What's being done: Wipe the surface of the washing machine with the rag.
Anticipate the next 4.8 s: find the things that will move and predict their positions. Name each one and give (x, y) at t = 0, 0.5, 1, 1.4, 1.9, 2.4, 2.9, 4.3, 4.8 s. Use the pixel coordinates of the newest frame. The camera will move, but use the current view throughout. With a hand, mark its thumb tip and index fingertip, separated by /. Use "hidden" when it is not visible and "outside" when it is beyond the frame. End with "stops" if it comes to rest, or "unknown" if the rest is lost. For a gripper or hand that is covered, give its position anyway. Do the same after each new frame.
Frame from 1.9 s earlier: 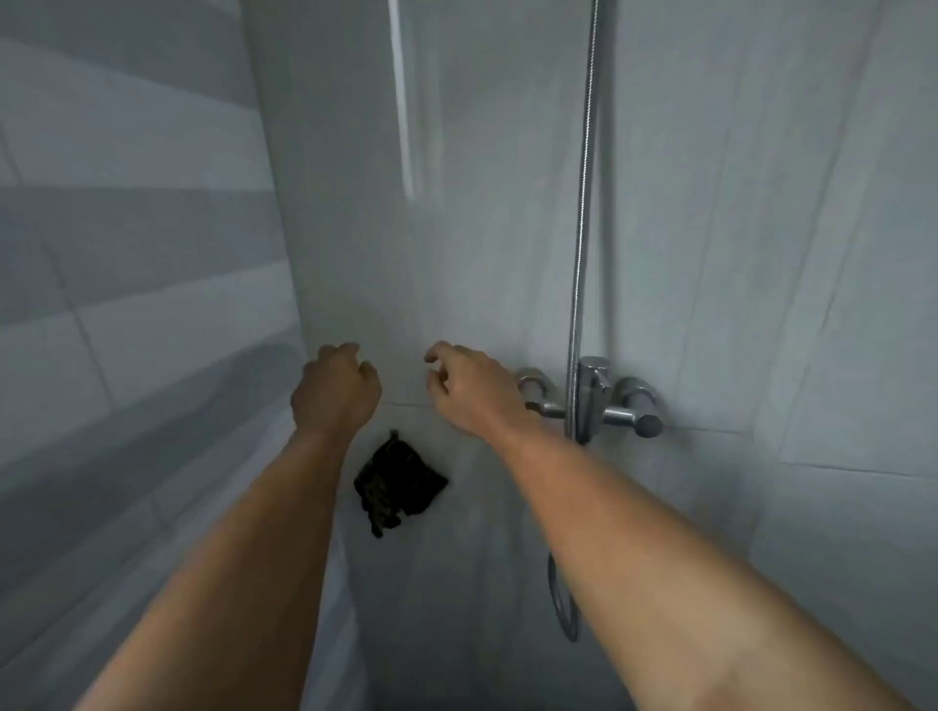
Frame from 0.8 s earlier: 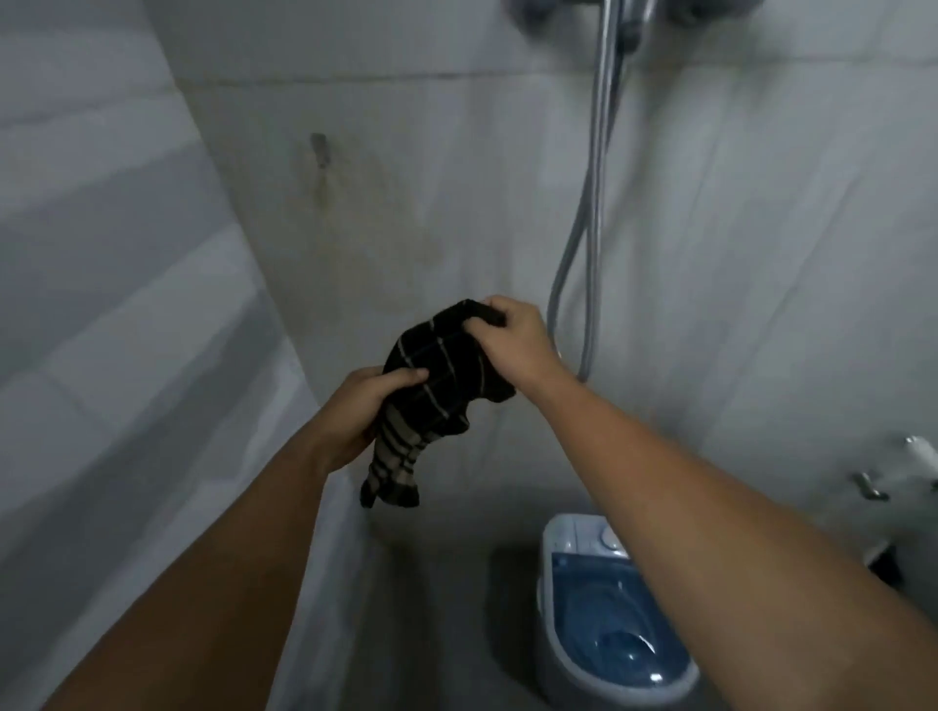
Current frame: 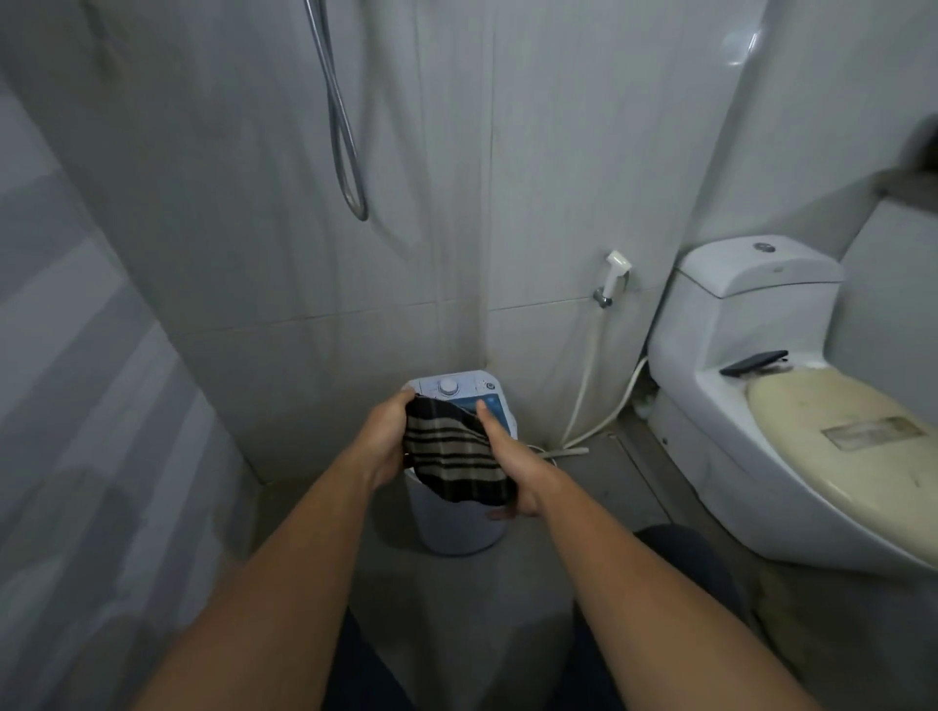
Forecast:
dark plaid rag: (456, 453) (457, 441) (465, 435) (467, 462) (459, 463) (482, 444) (512, 483) (402, 403) (402, 401)
left hand: (417, 391)/(436, 407) (423, 384)/(447, 396) (429, 403)/(438, 410) (449, 438)/(439, 431) (442, 433)/(437, 436) (462, 463)/(456, 379) (473, 458)/(455, 439) (395, 441)/(400, 438) (395, 438)/(400, 436)
right hand: (474, 399)/(458, 453) (476, 408)/(453, 422) (472, 412)/(470, 408) (476, 427)/(494, 389) (471, 443)/(477, 445) (481, 408)/(468, 401) (474, 454)/(473, 463) (412, 414)/(405, 403) (419, 414)/(403, 393)

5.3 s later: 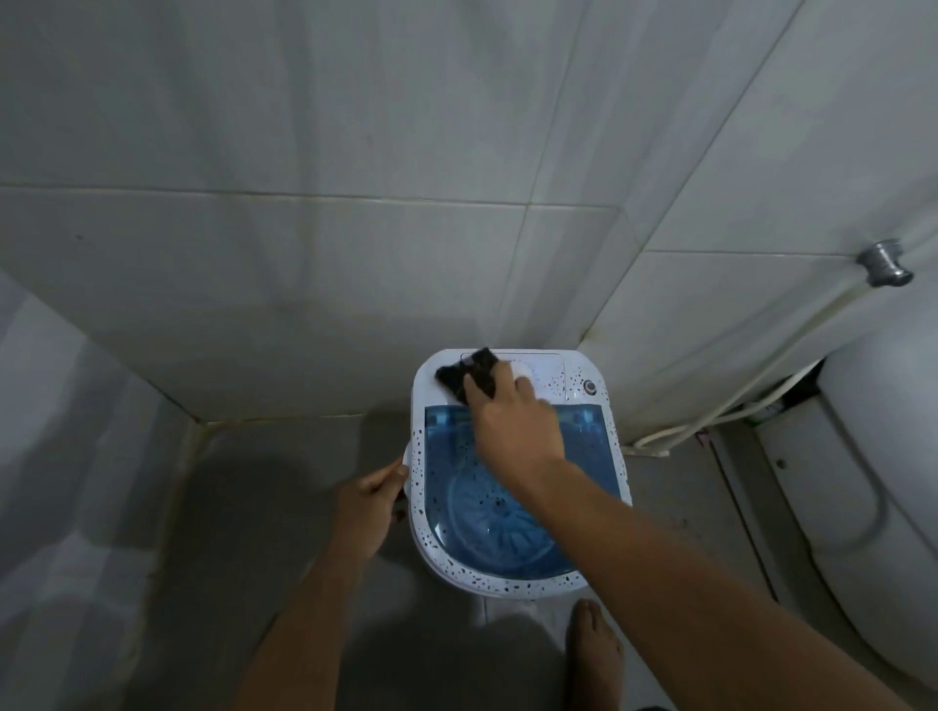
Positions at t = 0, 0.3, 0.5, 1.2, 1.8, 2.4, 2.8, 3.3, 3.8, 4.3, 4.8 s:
dark plaid rag: (469, 375) (468, 365) (467, 342) (493, 338) (572, 368) (572, 351) (567, 379) (612, 407) (613, 383) (631, 452) (602, 569)
right hand: (493, 423)/(475, 373) (495, 394)/(489, 366) (490, 374)/(489, 352) (516, 345)/(516, 333) (592, 401)/(581, 371) (594, 380)/(582, 350) (580, 406)/(566, 374) (621, 433)/(616, 398) (617, 405)/(604, 387) (626, 479)/(632, 448) (591, 612)/(596, 563)

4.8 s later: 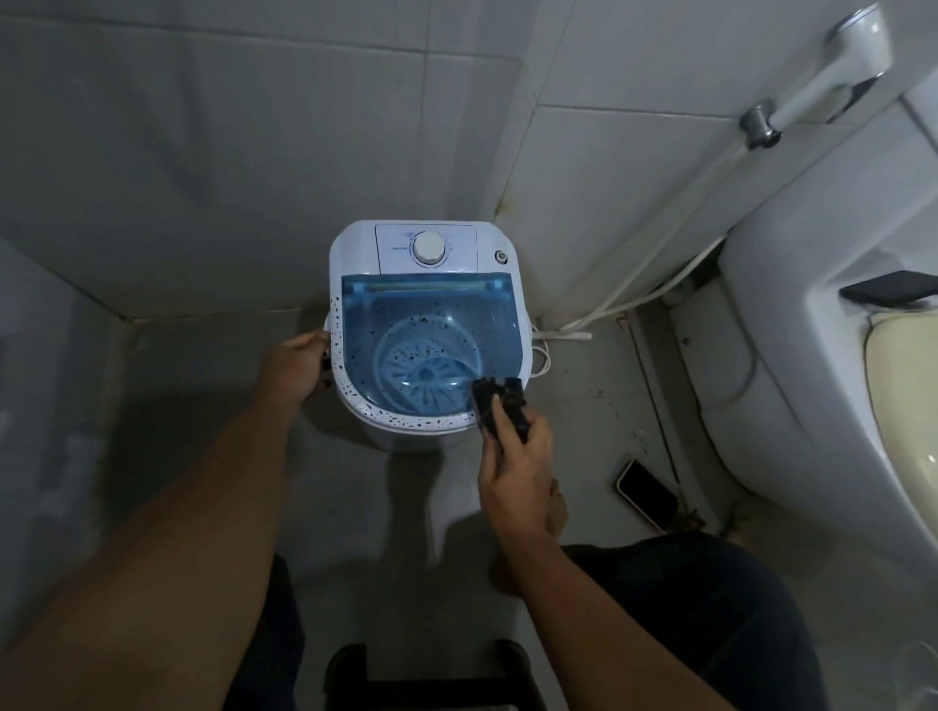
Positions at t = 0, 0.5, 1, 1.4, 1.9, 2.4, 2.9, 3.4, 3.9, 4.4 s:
dark plaid rag: (500, 405) (482, 417) (432, 417) (377, 417) (321, 392) (311, 267) (335, 398) (354, 298) (426, 277) (422, 297)
left hand: (326, 335)/(332, 332) (324, 335)/(331, 331) (326, 337)/(332, 336) (323, 325)/(337, 335) (260, 292)/(334, 337) (236, 293)/(325, 345) (265, 301)/(334, 339) (320, 347)/(332, 342) stops
right hand: (490, 438)/(495, 400) (485, 454)/(492, 405) (448, 459)/(444, 409) (401, 456)/(389, 409) (355, 425)/(337, 386) (345, 266)/(326, 248) (360, 401)/(331, 380) (384, 316)/(365, 283) (446, 285)/(438, 255) (441, 308)/(435, 269)

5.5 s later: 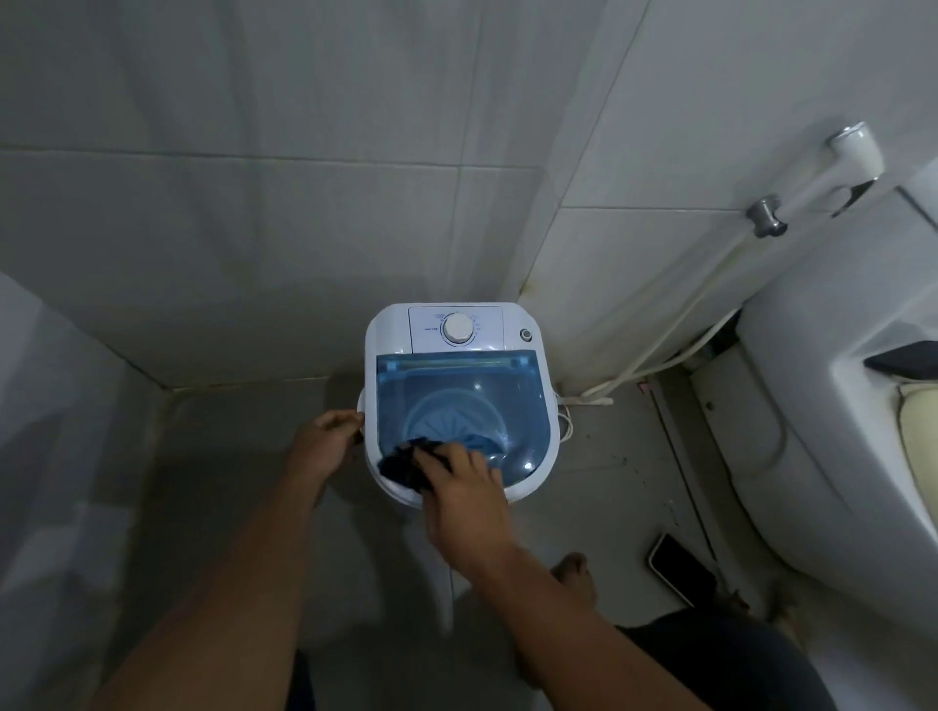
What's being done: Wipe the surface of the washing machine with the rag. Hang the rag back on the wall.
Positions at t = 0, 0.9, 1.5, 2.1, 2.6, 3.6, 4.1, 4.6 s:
dark plaid rag: (412, 462) (551, 457) (411, 436) (391, 316) (367, 307) (367, 402) (481, 481) (301, 430)
left hand: (361, 423)/(366, 420) (362, 422)/(367, 419) (344, 408)/(367, 416) (347, 441)/(368, 415) (324, 394)/(364, 411) (357, 426)/(363, 418) (383, 397)/(393, 417) (201, 365)/(200, 274)
right hand: (429, 491)/(418, 446) (550, 476)/(567, 447) (427, 459)/(422, 410) (411, 323)/(406, 294) (385, 311)/(380, 286) (395, 420)/(378, 387) (498, 493)/(488, 442) (370, 354)/(326, 287)

